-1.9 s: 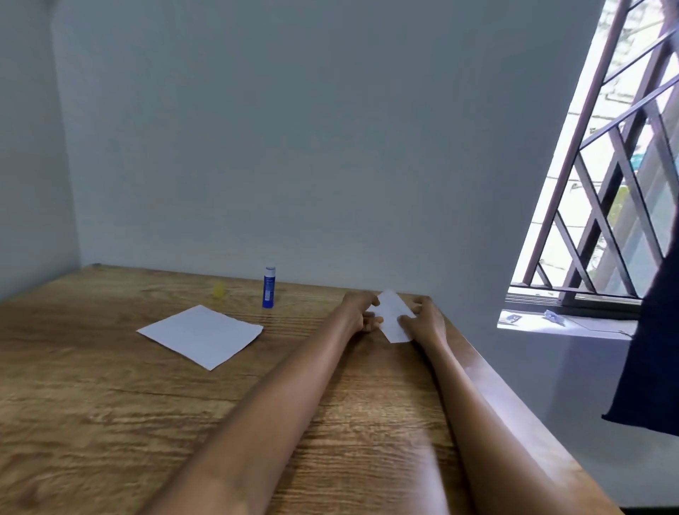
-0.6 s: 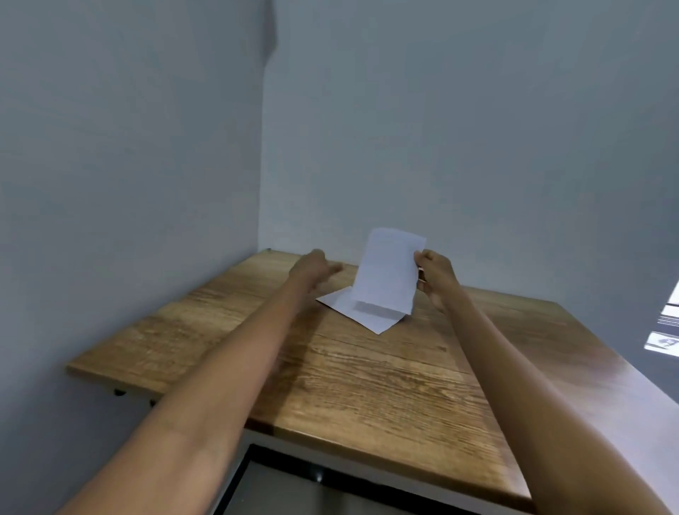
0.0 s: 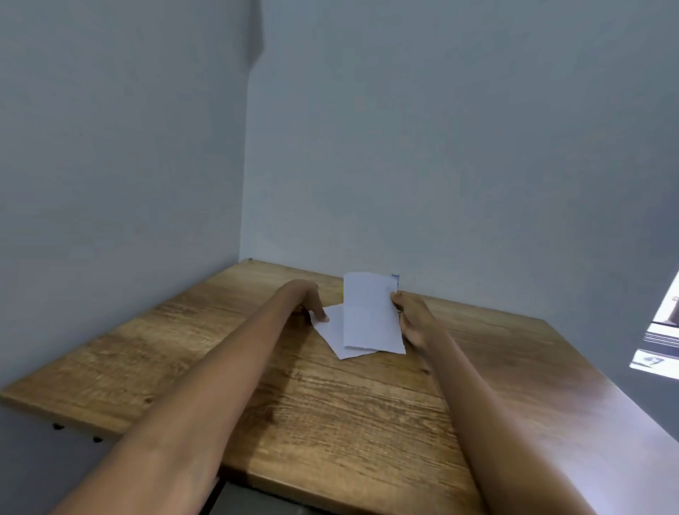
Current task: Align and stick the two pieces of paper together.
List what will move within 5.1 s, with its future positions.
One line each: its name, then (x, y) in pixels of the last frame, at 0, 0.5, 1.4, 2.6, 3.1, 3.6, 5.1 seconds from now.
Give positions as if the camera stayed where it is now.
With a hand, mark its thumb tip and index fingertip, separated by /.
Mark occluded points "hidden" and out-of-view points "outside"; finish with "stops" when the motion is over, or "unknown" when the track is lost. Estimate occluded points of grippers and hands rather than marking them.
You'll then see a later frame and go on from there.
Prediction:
white paper sheet: (371, 312) (364, 312) (385, 290) (354, 308) (354, 310) (349, 304) (341, 283)
white paper sheet: (335, 332) (347, 350) (349, 309) hidden hidden hidden hidden
left hand: (326, 320)/(309, 301) (331, 324)/(318, 306) (332, 287)/(330, 288) (327, 286)/(332, 286) (329, 286)/(331, 286) (323, 282)/(324, 281) (313, 260)/(310, 257)
right hand: (390, 295)/(380, 296) (385, 299)/(375, 297) (397, 289)/(389, 282) (375, 296)/(366, 294) (374, 296)/(366, 296) (371, 291)/(363, 291) (360, 299)/(367, 306)

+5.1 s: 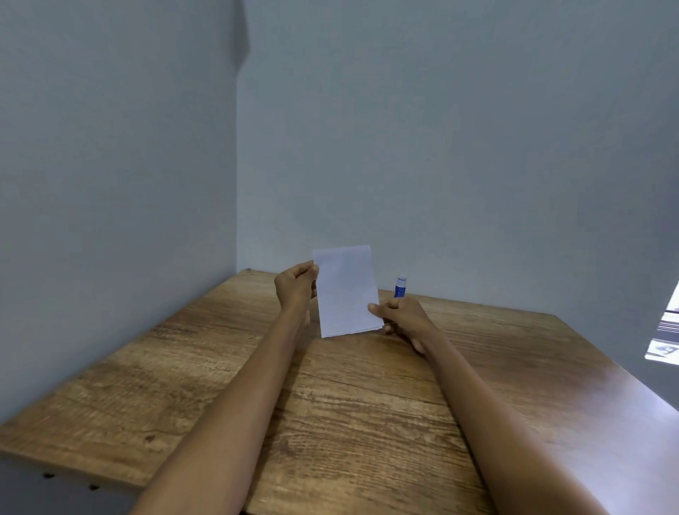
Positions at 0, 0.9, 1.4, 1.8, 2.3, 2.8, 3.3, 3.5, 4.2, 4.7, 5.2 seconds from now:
white paper sheet: (347, 291) (346, 272) (341, 269) (344, 266) (344, 268) (356, 243) (361, 256) (364, 259) (375, 278) (354, 260) (374, 276)
left hand: (316, 269)/(313, 266) (331, 291)/(331, 296) (328, 288)/(326, 292) (331, 285)/(325, 292) (331, 288)/(325, 296) (335, 260)/(343, 270) (358, 293)/(352, 284) (364, 297)/(360, 289) (365, 317)/(359, 303) (356, 303)/(350, 290) (364, 315)/(355, 292)
right hand: (367, 307)/(376, 314) (370, 301)/(373, 311) (375, 300)/(376, 308) (344, 301)/(347, 311) (379, 299)/(379, 304) (375, 283)/(375, 286) (372, 286)/(370, 292) (381, 282)/(380, 287) (421, 276)/(419, 279) (385, 299)/(378, 289) (404, 277)/(412, 291)

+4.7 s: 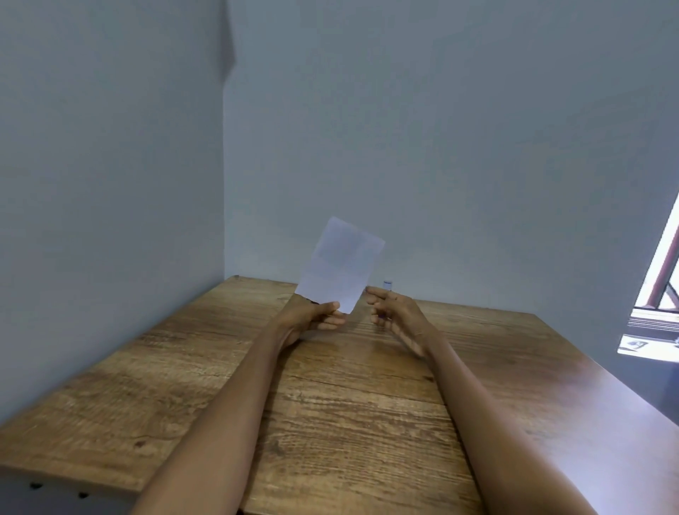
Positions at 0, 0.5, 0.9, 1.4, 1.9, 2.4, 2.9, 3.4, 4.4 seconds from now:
white paper sheet: (341, 264) (360, 279) (363, 279) (325, 263) (343, 281) (341, 288) (349, 297) (358, 288) (372, 316)
left hand: (343, 306)/(337, 294) (351, 318)/(342, 295) (340, 309)/(336, 315) (346, 283)/(347, 292) (351, 302)/(349, 314) (345, 315)/(344, 319) (349, 326)/(350, 328) (342, 297)/(348, 298) (356, 306)/(359, 309)
right hand: (371, 302)/(364, 292) (388, 280)/(397, 294) (404, 287)/(405, 291) (349, 289)/(349, 296) (364, 287)/(364, 299) (385, 280)/(379, 286) (376, 297)/(372, 301) (379, 292)/(377, 297) (377, 278)/(378, 293)

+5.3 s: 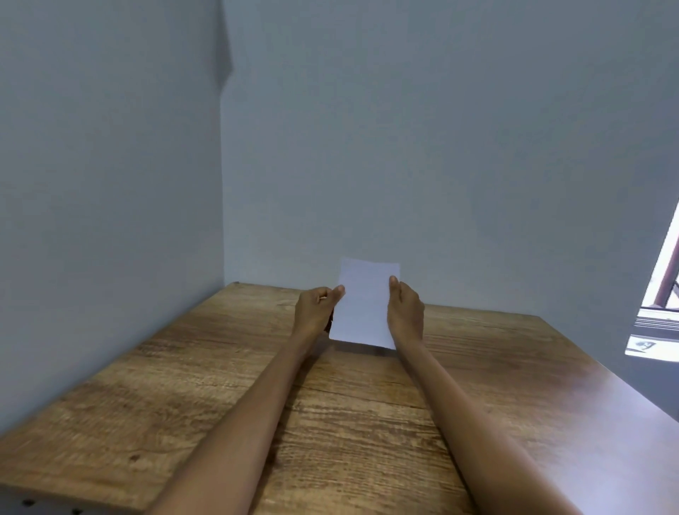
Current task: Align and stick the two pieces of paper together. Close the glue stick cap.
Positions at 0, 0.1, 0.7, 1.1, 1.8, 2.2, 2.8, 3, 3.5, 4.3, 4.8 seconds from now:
white paper sheet: (365, 303) (367, 301) (366, 297) (344, 315) (352, 311) (336, 300) (368, 293) (410, 301) (470, 326) (455, 334) (468, 335)
left hand: (342, 287)/(338, 309) (328, 278)/(331, 306) (328, 272)/(328, 308) (317, 272)/(315, 300) (334, 277)/(331, 302) (310, 271)/(308, 297) (336, 268)/(342, 283) (386, 299)/(372, 273) (441, 322)/(437, 304) (422, 329)/(424, 324) (352, 296)/(352, 301)
right hand: (394, 277)/(387, 304) (399, 276)/(392, 303) (397, 274)/(387, 299) (364, 281)/(365, 308) (377, 281)/(373, 310) (366, 284)/(370, 315) (390, 295)/(384, 301) (435, 297)/(432, 302) (492, 321)/(497, 334) (461, 320)/(461, 312) (376, 311)/(388, 301)

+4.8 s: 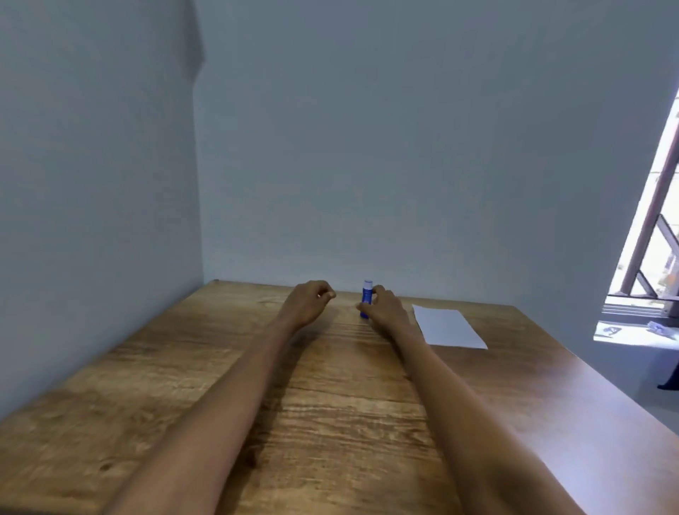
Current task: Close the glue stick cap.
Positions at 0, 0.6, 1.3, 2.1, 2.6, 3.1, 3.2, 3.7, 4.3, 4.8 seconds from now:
blue glue stick: (366, 299) (336, 277) (330, 280) (324, 278) (324, 280) (325, 281) (323, 282) (320, 284) (330, 285) (333, 284)
left hand: (332, 292)/(333, 297) (339, 269)/(344, 263) (332, 271)/(339, 264) (329, 271)/(333, 262) (329, 274)/(333, 264) (328, 277)/(332, 266) (327, 276)/(330, 265) (324, 277)/(327, 267) (334, 277)/(337, 266) (337, 281)/(340, 265)
right hand: (357, 306)/(369, 296) (334, 284)/(330, 281) (317, 298)/(326, 291) (320, 294)/(320, 300) (318, 298)/(318, 298) (317, 299)/(311, 298) (318, 298)/(318, 297) (321, 301)/(316, 298) (314, 301)/(335, 300) (321, 301)/(341, 300)

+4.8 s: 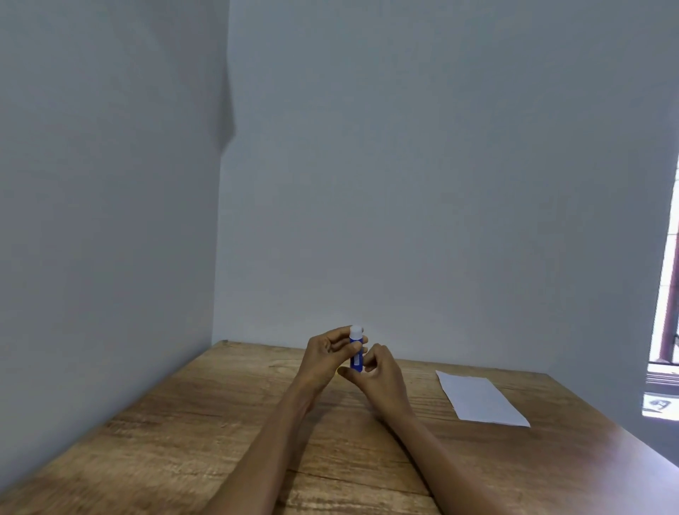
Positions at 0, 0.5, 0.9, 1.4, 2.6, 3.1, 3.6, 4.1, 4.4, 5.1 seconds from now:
blue glue stick: (356, 348) (360, 352) (352, 349) (347, 351) (337, 351) (338, 351) (337, 348) (340, 350) (330, 350) (331, 349)
left hand: (358, 344)/(361, 327) (361, 353)/(362, 335) (355, 351)/(355, 332) (350, 350)/(350, 331) (341, 345)/(342, 334) (341, 343)/(341, 331) (341, 341)/(341, 330) (344, 341)/(342, 330) (332, 341)/(334, 335) (332, 341)/(331, 335)
right hand: (340, 367)/(362, 366) (341, 367)/(365, 367) (346, 369)/(345, 365) (342, 369)/(344, 368) (331, 371)/(341, 371) (335, 371)/(336, 371) (333, 365)/(331, 363) (328, 367)/(340, 371) (338, 367)/(333, 376) (331, 377)/(346, 366)

